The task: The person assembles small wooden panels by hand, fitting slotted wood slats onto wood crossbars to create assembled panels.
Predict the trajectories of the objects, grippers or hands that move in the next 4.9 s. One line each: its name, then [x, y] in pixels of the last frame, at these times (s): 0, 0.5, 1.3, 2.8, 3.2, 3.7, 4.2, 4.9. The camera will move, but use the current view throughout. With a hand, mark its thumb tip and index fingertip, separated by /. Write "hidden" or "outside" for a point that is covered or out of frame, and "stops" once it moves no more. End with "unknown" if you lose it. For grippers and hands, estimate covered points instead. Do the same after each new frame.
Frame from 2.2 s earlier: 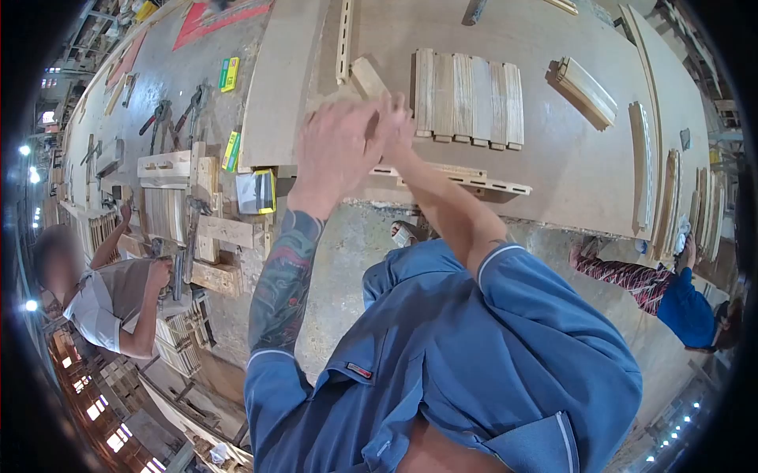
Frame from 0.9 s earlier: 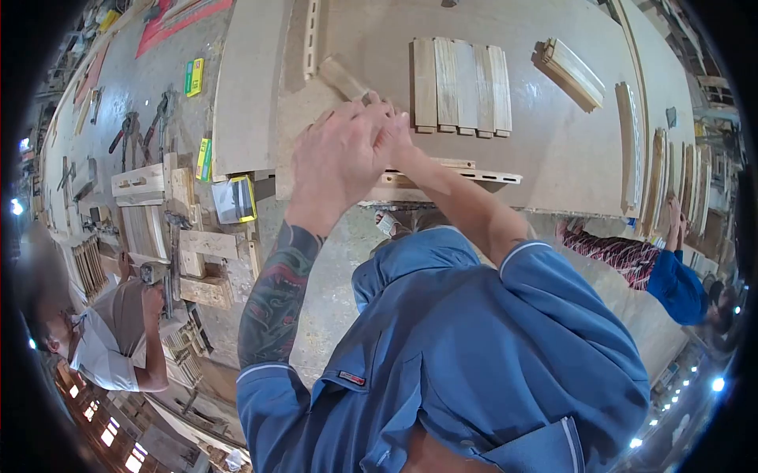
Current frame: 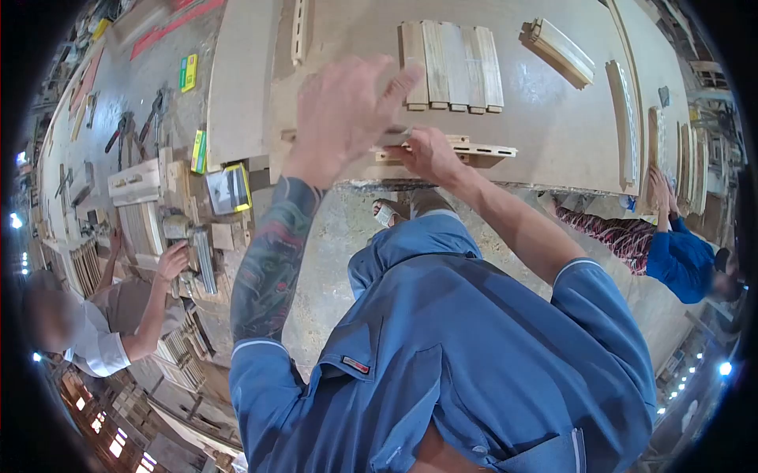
flat wooden slat: [413, 59] [387, 49] [438, 127] hidden hidden hidden hidden hidden
flat wooden slat: [436, 64] [436, 64] [436, 64] [445, 143] hidden hidden hidden hidden
flat wooden slat: [490, 70] [490, 70] [490, 70] [490, 70] [490, 70] [504, 69] [512, 114] hidden
left hand: [411, 74]/[380, 68] [433, 86]/[397, 82] [428, 83]/[402, 82] [483, 92]/[449, 83] [532, 113]/[495, 102] [544, 101]/[502, 94] [543, 96]/[483, 84] [550, 109]/[520, 101]
right hand: [388, 151]/[384, 137] [371, 102]/[371, 79] [421, 150]/[420, 135] [447, 156]/[445, 140] [453, 153]/[449, 143] [507, 89]/[507, 94] [482, 142]/[478, 135] [474, 107]/[467, 96]

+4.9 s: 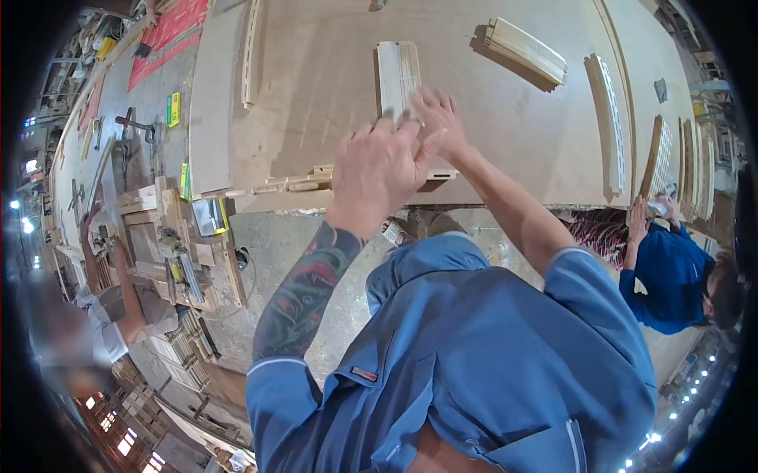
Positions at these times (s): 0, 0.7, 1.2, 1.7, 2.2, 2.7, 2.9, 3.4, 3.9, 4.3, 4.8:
long slotted wooden crossbar: [326, 181] [326, 181] [326, 181] [326, 181] [326, 181] [326, 181] [326, 181] [262, 138] [232, 111] [233, 85] outside
long slotted wooden crossbar: [252, 50] [252, 50] [252, 50] [252, 50] [252, 50] [252, 50] [252, 50] [252, 50] [242, 34] [236, 100] outside
flat wooden slat: hidden hidden hidden hidden hidden hidden hidden [232, 207] [230, 175] [210, 146] hidden
flat wooden slat: hidden hidden hidden hidden hidden hidden hidden [249, 202] [246, 169] [224, 141] hidden
flat wooden slat: hidden hidden hidden hidden hidden hidden hidden [268, 194] [263, 161] [240, 134] hidden
flat wooden slat: hidden hidden hidden hidden hidden hidden hidden [260, 182] [238, 144] [217, 107] hidden
pale wooden slat: [390, 80] [472, 141] [435, 171] hidden hidden hidden [415, 160] [357, 168] [340, 144] [321, 135] hidden
flat wooden slat: [410, 73] [410, 73] [410, 73] [410, 73] [434, 115] [459, 167] [456, 162] [357, 156] [313, 127] [295, 109] hidden
flat wooden slat: hidden hidden hidden hidden hidden hidden hidden [308, 175] [286, 143] [264, 117] hidden
left hand: [435, 136]/[410, 131] [436, 135]/[413, 132] [442, 138]/[421, 131] [508, 166]/[483, 138] [474, 130]/[458, 124] [478, 130]/[458, 116] [279, 159]/[261, 125] [249, 239]/[278, 217] [263, 202]/[282, 197] [243, 162]/[259, 164] [261, 56]/[267, 62]
right hand: [406, 130]/[402, 119] [432, 165]/[428, 155] [427, 182]/[422, 170] [437, 131]/[436, 120] [459, 147]/[455, 143] [448, 181]/[447, 172] [446, 179]/[443, 169] [368, 113]/[349, 105] [237, 54]/[249, 48] [273, 91]/[268, 85] [452, 116]/[456, 107]

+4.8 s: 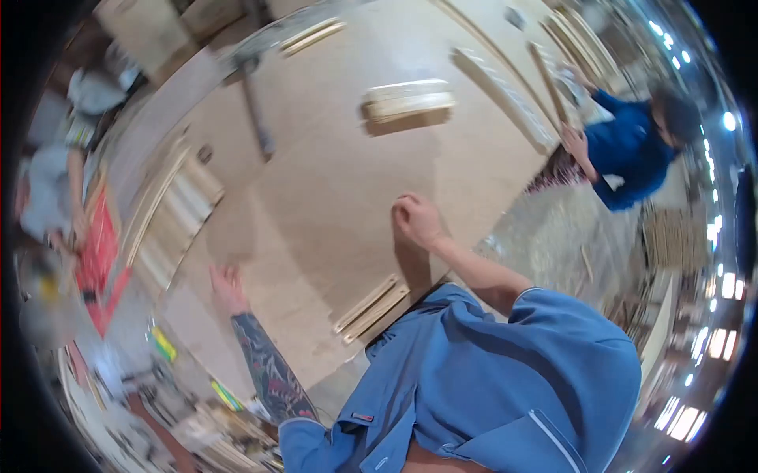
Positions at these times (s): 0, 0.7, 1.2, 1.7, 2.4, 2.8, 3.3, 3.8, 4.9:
bundle of wooden slats: [407, 104] [407, 104] [407, 104] [407, 104] [407, 104] [404, 107] [303, 225] [312, 235] [312, 240]
white slotted wooden crossbar: [503, 97] [492, 127] [290, 262] [213, 274] stops
white slotted wooden crossbar: [510, 93] [502, 127] [300, 262] [243, 283] [371, 310] [361, 319] stops
left hand: [210, 267]/[216, 265] [465, 187]/[449, 175] [319, 322]/[298, 322] [265, 345]/[253, 340] [347, 330]/[331, 313] [405, 196]/[381, 195] [311, 243]/[308, 248] [299, 266]/[276, 270] [276, 292]/[264, 285]
right hand: [401, 213]/[399, 205] [494, 182]/[505, 176] [437, 261]/[432, 247] [372, 296]/[355, 262] [411, 223]/[396, 189] [406, 103]/[408, 89] [320, 228]/[329, 217] [339, 225]/[351, 213] [373, 204]/[375, 184]

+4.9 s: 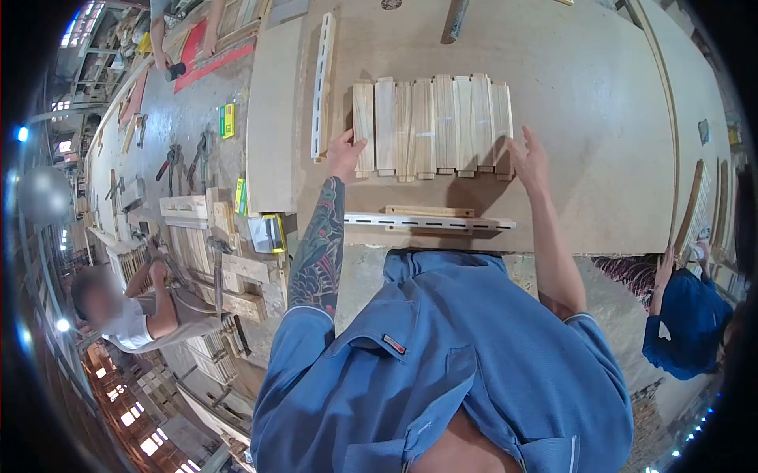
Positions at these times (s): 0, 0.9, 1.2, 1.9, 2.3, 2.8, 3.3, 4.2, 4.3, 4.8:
bundle of wooden slats: [434, 127] [466, 122] stops
flat wooden slat: [364, 128] [349, 197] hidden hidden hidden hidden hidden hidden hidden hidden
pale wooden slat: [385, 127] [385, 127] [385, 127] [375, 166] [378, 205] hidden hidden hidden hidden hidden
flat wooden slat: [405, 130] [405, 130] [405, 130] [405, 130] [405, 130] [405, 130] [405, 130] [395, 180] [393, 198] hidden
left hand: [366, 142]/[359, 131] [338, 209]/[333, 196] [330, 219]/[323, 207] [312, 204]/[316, 172] [310, 203]/[313, 165] [298, 209]/[317, 167] [353, 212]/[344, 194] [346, 208]/[344, 192] [344, 207]/[344, 191] [394, 219]/[383, 205]
right hand: [508, 140]/[519, 130] [325, 228]/[323, 214] [339, 227]/[336, 212] [371, 186]/[376, 182] [352, 226]/[353, 211] [362, 228]/[361, 220] [372, 228]/[361, 217] [386, 216]/[385, 204] [386, 226]/[384, 211] [408, 202]/[398, 186]

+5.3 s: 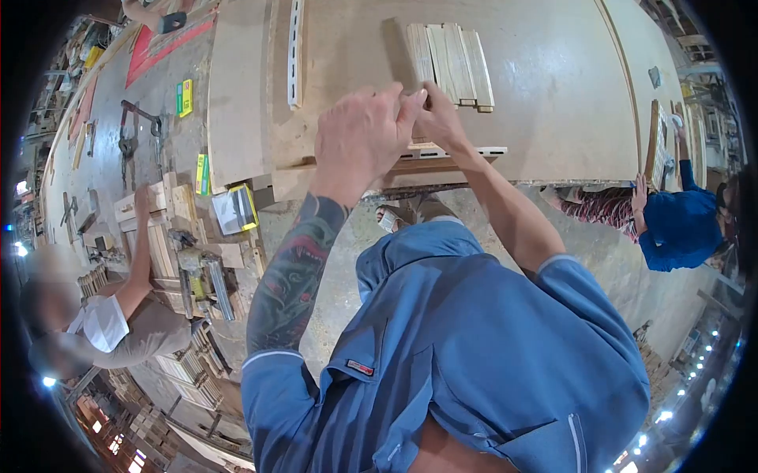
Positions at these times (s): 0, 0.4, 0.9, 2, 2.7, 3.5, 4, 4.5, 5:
flat wooden slat: [417, 77] [429, 129] hidden hidden hidden hidden hidden hidden hidden
flat wooden slat: [478, 71] [478, 71] [478, 71] [478, 71] [505, 68] hidden hidden hidden hidden
flat wooden slat: hidden hidden hidden [455, 60] [455, 60] [455, 60] [394, 86] [464, 55] [494, 143]
left hand: [418, 98]/[394, 96] [415, 93]/[395, 93] [440, 95]/[416, 90] [438, 93]/[412, 90] [481, 99]/[453, 103] [524, 104]/[499, 94] [511, 109]/[482, 105] [510, 110]/[485, 107] [517, 108]/[489, 104]
right hand: [409, 105]/[407, 98] [414, 152]/[411, 137] [419, 108]/[411, 84] [420, 160]/[414, 145] [489, 84]/[488, 87] [451, 154]/[443, 138] [415, 106]/[419, 79] [459, 102]/[453, 89] [474, 159]/[468, 147]

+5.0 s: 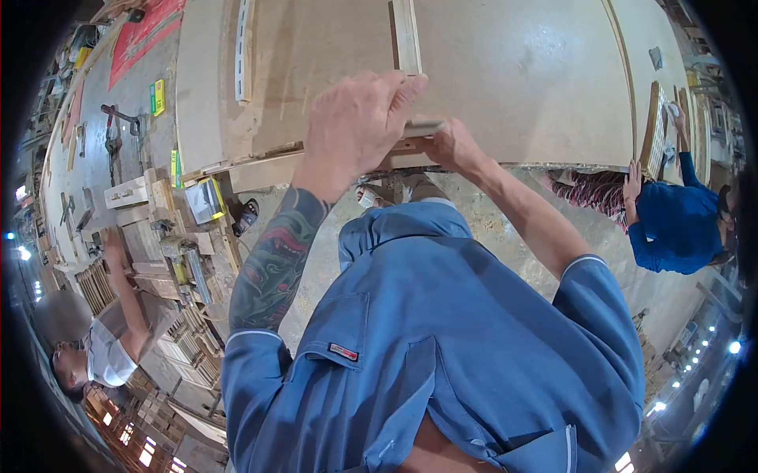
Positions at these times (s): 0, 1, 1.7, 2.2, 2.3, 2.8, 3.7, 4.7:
white slotted wooden crossbar: [244, 41] [244, 41] [244, 41] [244, 41] [235, 25] [213, 73] hidden hidden
white slotted wooden crossbar: [296, 150] [296, 150] [327, 148] [225, 120] [199, 111] [184, 52] hidden hidden
flat wooden slat: hidden hidden hidden [207, 199] [201, 178] [184, 121] hidden hidden
flat wooden slat: [406, 35] [494, 104] [454, 122] [306, 142] [282, 139] [243, 79] hidden hidden
left hand: [422, 87]/[402, 84] [461, 132]/[419, 89] [249, 200]/[280, 176] [250, 216]/[277, 201] [238, 199]/[265, 186] [205, 137]/[234, 129] [328, 141]/[322, 132] [480, 368]/[485, 361]
right hand: [416, 142]/[408, 130] [450, 124]/[445, 114] [439, 139]/[431, 130] [263, 61]/[268, 50] [231, 58]/[244, 45] [272, 58]/[257, 54] [431, 237]/[433, 232] [375, 379]/[373, 375]

